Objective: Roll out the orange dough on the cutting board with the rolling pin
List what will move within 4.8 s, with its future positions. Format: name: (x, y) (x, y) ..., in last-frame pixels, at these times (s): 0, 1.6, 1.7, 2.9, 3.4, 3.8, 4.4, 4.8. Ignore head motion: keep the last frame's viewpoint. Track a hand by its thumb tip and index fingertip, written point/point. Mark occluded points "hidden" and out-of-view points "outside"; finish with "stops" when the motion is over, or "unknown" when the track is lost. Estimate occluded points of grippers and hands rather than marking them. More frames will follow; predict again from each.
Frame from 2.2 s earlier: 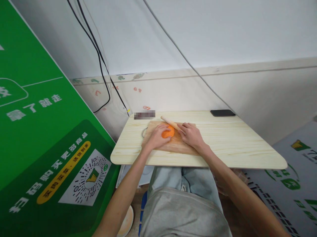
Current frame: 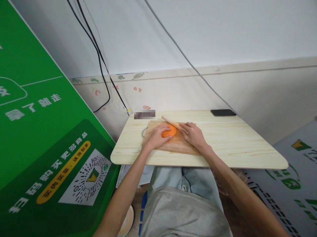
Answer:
wooden rolling pin: (174, 125) (172, 125) (173, 125) (174, 129) (174, 133) (174, 135) (174, 133) (173, 128)
left hand: (170, 136)/(172, 130) (158, 120)/(161, 116) (160, 119)/(164, 116) (164, 125)/(164, 123) (164, 131)/(165, 126) (164, 133)/(165, 127) (164, 132)/(164, 125) (163, 123)/(162, 118)
right hand: (181, 129)/(178, 124) (183, 127)/(179, 125) (184, 125)/(180, 125) (184, 124)/(184, 118) (185, 131)/(184, 124) (185, 134)/(183, 125) (184, 131)/(182, 124) (180, 121)/(180, 117)

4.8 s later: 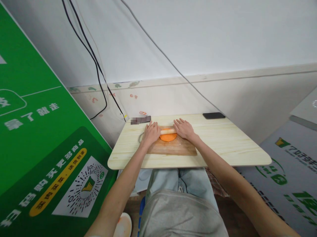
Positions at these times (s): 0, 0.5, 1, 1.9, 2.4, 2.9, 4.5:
left hand: (158, 127)/(158, 123) (157, 127)/(158, 124) (159, 129)/(159, 128) (159, 136)/(160, 131) (159, 132)/(159, 128) (158, 128)/(158, 127) unknown
right hand: (174, 125)/(174, 121) (175, 125)/(175, 121) (177, 128)/(177, 122) (178, 135)/(178, 128) (177, 130)/(176, 124) (175, 125)/(175, 122) (175, 125)/(174, 123)

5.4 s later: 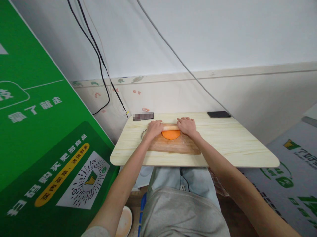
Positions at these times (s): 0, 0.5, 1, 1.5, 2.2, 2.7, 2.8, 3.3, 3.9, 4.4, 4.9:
left hand: (160, 124)/(161, 122) (161, 124)/(162, 125) (160, 122)/(161, 123) (159, 122)/(161, 124) (159, 123)/(162, 124) (161, 126)/(161, 122) (161, 126)/(162, 123) (161, 125)/(162, 128) (161, 125)/(161, 129) (162, 126)/(163, 129) (168, 134)/(165, 126)
right hand: (179, 121)/(178, 120) (180, 123)/(180, 122) (178, 120)/(177, 116) (177, 119)/(177, 118) (179, 122)/(179, 116) (179, 126)/(181, 121) (179, 127)/(181, 122) (178, 124)/(178, 122) (176, 122)/(175, 121) (178, 123)/(177, 125) (178, 129)/(176, 127)

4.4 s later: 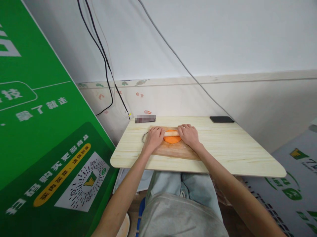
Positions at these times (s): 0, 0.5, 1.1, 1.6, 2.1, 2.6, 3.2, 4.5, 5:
wooden rolling pin: (172, 134) (173, 134) (170, 129) (175, 124) (175, 124) (172, 127) (171, 130) (170, 134) (171, 135)
left hand: (163, 129)/(164, 133) (170, 138)/(167, 130) (163, 130)/(155, 118) (169, 136)/(163, 124) (170, 142)/(171, 130) (172, 142)/(170, 132) (171, 144)/(169, 135) (161, 129)/(163, 129) (158, 130)/(163, 129)
right hand: (179, 128)/(179, 129) (180, 133)/(177, 131) (181, 132)/(175, 127) (184, 128)/(180, 123) (183, 128)/(180, 123) (181, 129)/(178, 124) (181, 133)/(176, 127) (177, 130)/(177, 133) (184, 130)/(181, 127)

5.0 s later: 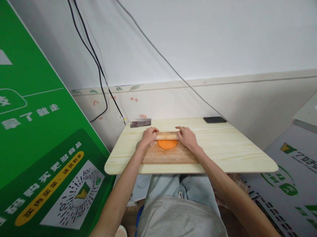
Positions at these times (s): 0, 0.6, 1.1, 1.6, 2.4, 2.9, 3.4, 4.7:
wooden rolling pin: (167, 137) (168, 140) (168, 144) (169, 146) (169, 150) (164, 150) (172, 149) (174, 140)
left hand: (154, 133)/(159, 132) (155, 135)/(157, 137) (155, 140)/(157, 138) (155, 143)/(157, 139) (158, 152)/(160, 142) (162, 140)/(164, 133) (164, 139)/(162, 133) (169, 150)/(167, 137)
right hand: (179, 131)/(176, 129) (180, 137)/(178, 135) (180, 143)/(180, 134) (180, 147)/(179, 137) (181, 153)/(181, 143) (174, 152)/(170, 148) (185, 149)/(178, 144) (172, 138)/(172, 137)

